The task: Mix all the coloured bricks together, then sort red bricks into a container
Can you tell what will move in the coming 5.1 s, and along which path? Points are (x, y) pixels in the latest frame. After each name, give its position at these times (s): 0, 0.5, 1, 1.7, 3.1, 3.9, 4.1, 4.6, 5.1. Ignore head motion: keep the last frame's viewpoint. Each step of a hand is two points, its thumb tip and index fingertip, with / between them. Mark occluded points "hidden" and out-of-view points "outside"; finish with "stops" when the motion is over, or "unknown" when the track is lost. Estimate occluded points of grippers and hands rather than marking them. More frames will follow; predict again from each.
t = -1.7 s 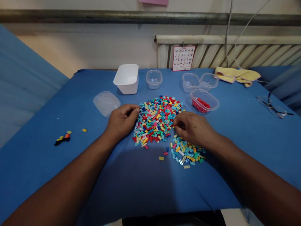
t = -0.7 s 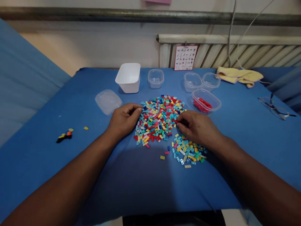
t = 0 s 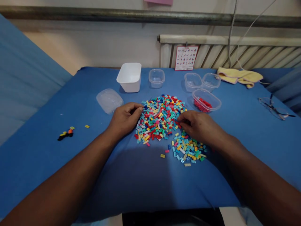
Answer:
small red bricks: hidden hidden hidden hidden hidden hidden (175, 122) (209, 97) hidden
right hand: (183, 124)/(179, 124) (183, 122)/(177, 123) (182, 125)/(177, 127) (181, 124)/(180, 126) (177, 130)/(173, 121) (180, 126)/(179, 128) (177, 124)/(180, 128) (211, 99)/(205, 98) (189, 116)/(184, 116)

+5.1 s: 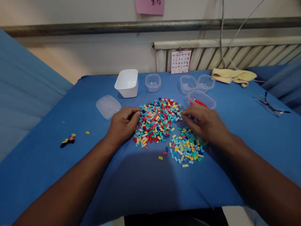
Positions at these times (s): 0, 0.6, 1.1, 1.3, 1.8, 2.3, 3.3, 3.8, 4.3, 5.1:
right hand: (185, 118)/(180, 118) (168, 130)/(161, 128) (169, 140)/(165, 141) (173, 139)/(168, 140) (168, 139)/(165, 141) unknown

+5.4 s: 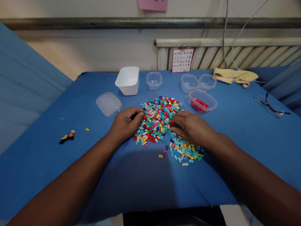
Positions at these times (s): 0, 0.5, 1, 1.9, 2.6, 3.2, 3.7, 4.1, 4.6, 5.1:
small red bricks: hidden (175, 126) (201, 102) hidden hidden hidden hidden hidden hidden hidden
right hand: (171, 129)/(171, 126) (181, 129)/(175, 130) (202, 106)/(198, 102) (186, 114)/(178, 106) (185, 120)/(177, 117) (188, 117)/(180, 113) (189, 119)/(181, 116) (186, 123)/(174, 118) (187, 120)/(175, 116) (185, 126)/(173, 125)

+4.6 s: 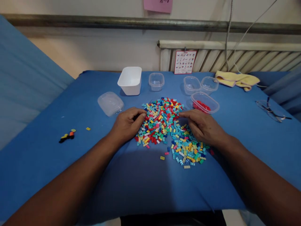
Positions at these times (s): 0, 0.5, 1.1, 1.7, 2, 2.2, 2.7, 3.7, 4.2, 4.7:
right hand: (190, 122)/(177, 117) (187, 128)/(175, 126) (189, 121)/(178, 116) (186, 118)/(179, 113) (185, 120)/(179, 115) (185, 119)/(179, 111) (182, 122)/(177, 119) unknown

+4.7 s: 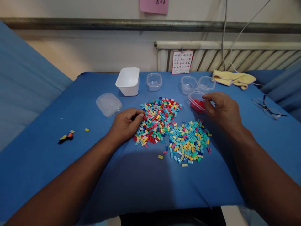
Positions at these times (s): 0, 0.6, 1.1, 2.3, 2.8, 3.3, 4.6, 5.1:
large pile of mixed coloured bricks: (157, 119) (157, 119) (157, 119) (157, 119) (160, 117) (159, 117) (162, 114) (163, 116)
small red bricks: hidden hidden (175, 117) (196, 102) (205, 100) hidden hidden hidden
left hand: (143, 116)/(145, 115) (143, 116)/(146, 116) (144, 116)/(146, 116) (143, 115)/(145, 115) (157, 137)/(162, 127) (162, 142)/(170, 127) (175, 130)/(180, 115) (173, 133)/(172, 116)
right hand: (206, 101)/(200, 98) (176, 117)/(170, 111) (176, 119)/(176, 119) (197, 106)/(196, 105) (203, 102)/(202, 100) (167, 154)/(166, 152) (182, 121)/(179, 121) (184, 121)/(175, 117)

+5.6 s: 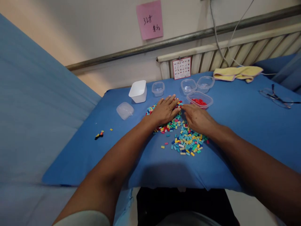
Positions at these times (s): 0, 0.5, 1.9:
small pile of blue and yellow bricks: (189, 139) (189, 139) (196, 137)
left hand: (180, 111)/(178, 101) (173, 123)/(173, 112) (201, 151)/(199, 128)
right hand: (186, 114)/(179, 109) (193, 103)/(196, 92) (182, 114)/(185, 120)

